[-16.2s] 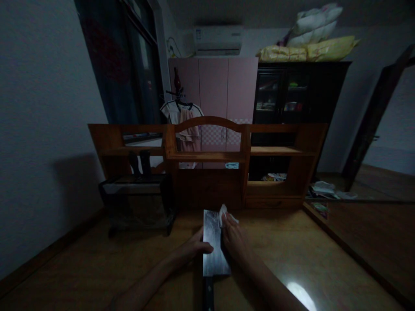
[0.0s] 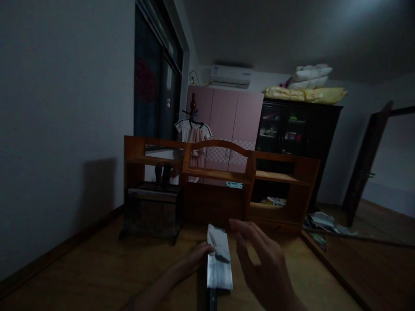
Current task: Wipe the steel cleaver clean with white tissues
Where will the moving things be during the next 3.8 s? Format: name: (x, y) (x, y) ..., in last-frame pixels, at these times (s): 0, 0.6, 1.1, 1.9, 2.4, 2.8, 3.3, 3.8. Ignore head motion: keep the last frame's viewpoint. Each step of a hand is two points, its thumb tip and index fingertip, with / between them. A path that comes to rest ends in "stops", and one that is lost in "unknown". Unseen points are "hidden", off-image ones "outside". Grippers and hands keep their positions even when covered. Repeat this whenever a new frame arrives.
white tissue: (219, 242) (222, 240) (218, 239) (230, 227) (218, 226) (215, 235) (220, 232) (204, 239)
left hand: (215, 251)/(218, 248) (216, 262)/(221, 241) (218, 269)/(223, 241) (219, 267)/(223, 245) (219, 267)/(224, 251) (217, 268)/(223, 241) (219, 268)/(223, 235) unknown
right hand: (241, 243)/(230, 224) (216, 244)/(216, 223) (220, 239)/(218, 230) (233, 232)/(232, 219) (224, 234)/(225, 215) (214, 245)/(212, 229) (221, 238)/(219, 226) (209, 250)/(201, 236)

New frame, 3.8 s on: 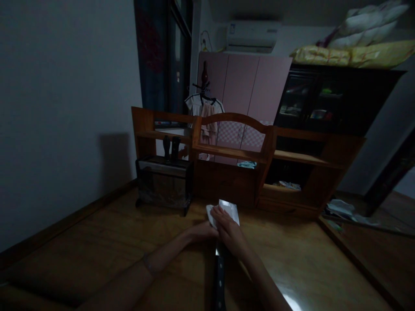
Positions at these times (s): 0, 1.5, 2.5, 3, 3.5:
white tissue: (214, 215) (224, 210) (210, 219) (225, 220) (211, 225)
right hand: (218, 225)/(210, 211) (228, 223)/(218, 208) (221, 230)/(210, 218) (228, 227)/(221, 228) (216, 237)/(205, 235)

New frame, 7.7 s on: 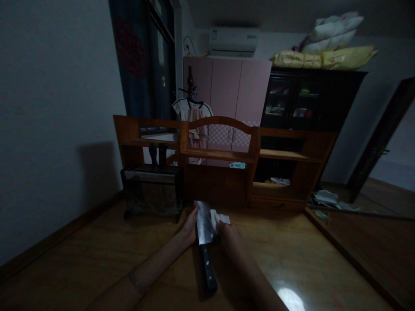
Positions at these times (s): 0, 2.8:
white tissue: (219, 219) (209, 213)
right hand: (223, 231)/(216, 228) (218, 227)/(208, 218)

